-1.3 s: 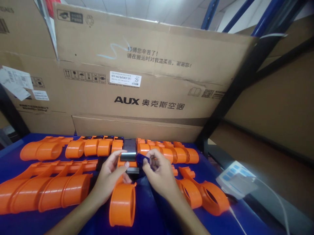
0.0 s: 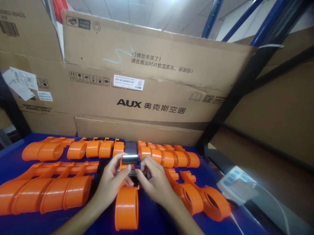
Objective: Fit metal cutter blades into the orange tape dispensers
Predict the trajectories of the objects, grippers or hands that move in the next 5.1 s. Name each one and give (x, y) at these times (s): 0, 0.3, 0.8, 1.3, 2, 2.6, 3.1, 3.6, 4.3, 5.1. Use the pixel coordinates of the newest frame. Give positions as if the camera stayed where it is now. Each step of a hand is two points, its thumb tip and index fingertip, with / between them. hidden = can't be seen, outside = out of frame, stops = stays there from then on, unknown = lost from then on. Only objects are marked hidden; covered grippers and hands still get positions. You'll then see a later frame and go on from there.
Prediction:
orange tape dispenser: (127, 198) (127, 199) (127, 208) (122, 208) (130, 199) (141, 198) (141, 197) (139, 177) (138, 175) (124, 160)
small blue plastic piece: (138, 166) (137, 167) (142, 171) (132, 171) (118, 164) (124, 168) (123, 168) (123, 165) (124, 164) hidden
left hand: (131, 164)/(128, 155) (131, 164)/(129, 154) (138, 172)/(137, 155) (136, 174)/(138, 159) (120, 164)/(131, 157) (126, 170)/(133, 159) (124, 167)/(131, 157) (123, 164)/(121, 151) (127, 165)/(123, 151) (121, 165)/(121, 148)
right hand: (139, 168)/(143, 173) (138, 169)/(144, 173) (145, 164)/(140, 154) (136, 170)/(141, 166) (153, 180)/(147, 179) (148, 156)/(145, 151) (145, 158)/(142, 149) (145, 163)/(143, 150) (140, 166)/(139, 153) (136, 175)/(138, 153)

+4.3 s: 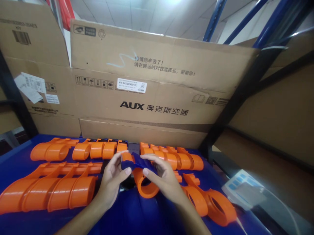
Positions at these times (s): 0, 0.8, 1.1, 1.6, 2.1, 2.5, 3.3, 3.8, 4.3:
orange tape dispenser: (141, 176) (127, 162) (129, 160) (128, 160) (128, 159) (152, 162) (137, 166) (65, 135) (71, 147)
blue dispenser side cover: (144, 164) (143, 167) (139, 170) (136, 171) (137, 170) (162, 145) (145, 153) (80, 128) hidden
left hand: (130, 166)/(126, 152) (124, 166)/(124, 150) (129, 166)/(124, 151) (128, 165)/(122, 155) (127, 164)/(121, 151) (144, 199)/(143, 162) (131, 177)/(136, 154) (60, 143)/(71, 127) (71, 155)/(80, 138)
right hand: (143, 168)/(142, 155) (139, 176)/(141, 155) (139, 178)/(140, 157) (138, 178)/(140, 157) (138, 177)/(140, 157) (164, 156)/(158, 150) (156, 160)/(141, 160) (168, 157)/(146, 162) (171, 157)/(147, 162)

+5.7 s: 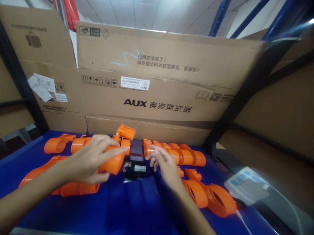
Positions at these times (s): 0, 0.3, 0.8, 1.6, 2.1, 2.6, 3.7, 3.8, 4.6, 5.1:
orange tape dispenser: (116, 155) (136, 184) (141, 176) (128, 179) (129, 180) (131, 181) (129, 180) (130, 179) (130, 181) (132, 183)
metal cutter blade: hidden hidden hidden (138, 171) (150, 150) (153, 148) (150, 149) (151, 149) (151, 150) (148, 150)
left hand: (107, 166)/(124, 150) (127, 209)/(149, 178) (142, 150)/(139, 142) (132, 153)/(131, 143) (133, 153)/(132, 145) (135, 153)/(134, 146) (132, 151)/(131, 143) (133, 151)/(131, 143) (135, 154)/(134, 144) (136, 154)/(135, 145)
right hand: (155, 149)/(149, 149) (149, 152)/(149, 162) (155, 149)/(149, 157) (145, 170)/(144, 170) (154, 150)/(156, 151) (156, 149)/(157, 149) (154, 150)/(155, 151) (154, 150)/(155, 151) (155, 150)/(155, 152) (152, 153)/(153, 154)

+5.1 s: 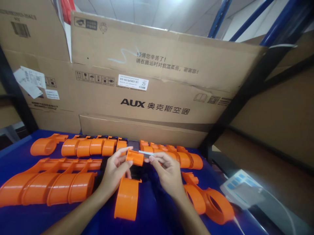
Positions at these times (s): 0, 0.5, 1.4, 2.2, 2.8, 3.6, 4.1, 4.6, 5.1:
orange tape dispenser: (128, 189) (131, 192) (133, 186) (119, 177) (121, 178) (132, 185) (134, 191) (129, 191) (129, 194)
metal cutter blade: (146, 153) (138, 152) (139, 148) (129, 140) (130, 143) (135, 148) (139, 151) (136, 151) (136, 153)
black roller: hidden hidden hidden hidden hidden (149, 151) (141, 155) (136, 155) (136, 157)
left hand: (133, 157)/(132, 146) (134, 161)/(132, 149) (135, 157)/(131, 144) (123, 147)/(123, 140) (125, 148)/(124, 140) (133, 155)/(130, 145) (137, 159)/(134, 147) (132, 163)/(133, 150) (136, 161)/(134, 151)
right hand: (150, 156)/(150, 156) (147, 162)/(140, 156) (145, 161)/(144, 149) (138, 171)/(134, 170) (140, 167)/(137, 164) (155, 156)/(154, 152) (149, 159)/(146, 154) (152, 157)/(147, 154) (157, 174)/(153, 170)

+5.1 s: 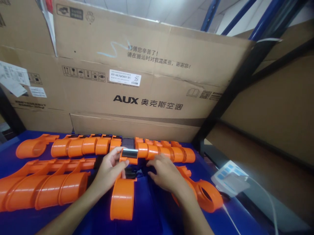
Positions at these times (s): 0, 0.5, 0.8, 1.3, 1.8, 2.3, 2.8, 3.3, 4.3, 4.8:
orange tape dispenser: (123, 191) (125, 187) (125, 187) (126, 187) (126, 186) (126, 186) (126, 187) (129, 200) (124, 185) (131, 199)
small blue plastic piece: hidden hidden hidden (143, 153) (141, 152) (139, 154) (138, 156) (140, 163) (120, 152) (127, 163)
left hand: (129, 158)/(128, 148) (130, 157)/(127, 148) (130, 156)/(128, 148) (130, 155)/(129, 148) (129, 155)/(128, 147) (129, 155)/(127, 147) (130, 156)/(127, 147) (138, 168)/(134, 144) (121, 152)/(129, 148) (128, 165)/(135, 157)
right hand: (151, 169)/(147, 165) (151, 170)/(147, 166) (153, 167)/(149, 165) (143, 154)/(139, 148) (139, 155)/(144, 153) (140, 158)/(139, 161) (137, 160)/(139, 164) (143, 156)/(142, 151) (150, 176)/(144, 173) (152, 162)/(151, 161)

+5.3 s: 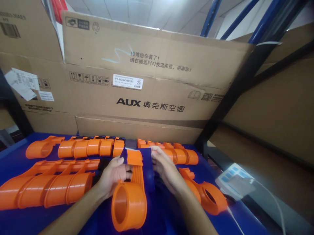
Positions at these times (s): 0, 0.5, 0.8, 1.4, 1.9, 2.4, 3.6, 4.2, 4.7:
orange tape dispenser: (130, 195) (138, 184) (140, 177) (139, 169) (128, 155) (126, 156) (109, 157) (50, 140) (51, 146)
blue dispenser side cover: (148, 164) (147, 157) (149, 155) (145, 159) (141, 166) (138, 166) (121, 143) (64, 133) hidden
left hand: (125, 158)/(134, 160) (127, 158)/(131, 151) (128, 157)/(127, 146) (130, 161)/(123, 144) (130, 160)/(125, 146) (130, 159)/(123, 148) (105, 171)/(109, 152) (51, 142)/(57, 132) (57, 148)/(59, 133)
right hand: (152, 151)/(149, 150) (149, 150)/(148, 150) (148, 157)/(147, 149) (142, 162)/(142, 151) (137, 170)/(139, 152) (135, 172)/(136, 151) (148, 155)/(137, 155) (148, 155)/(137, 158) (152, 154)/(140, 161)

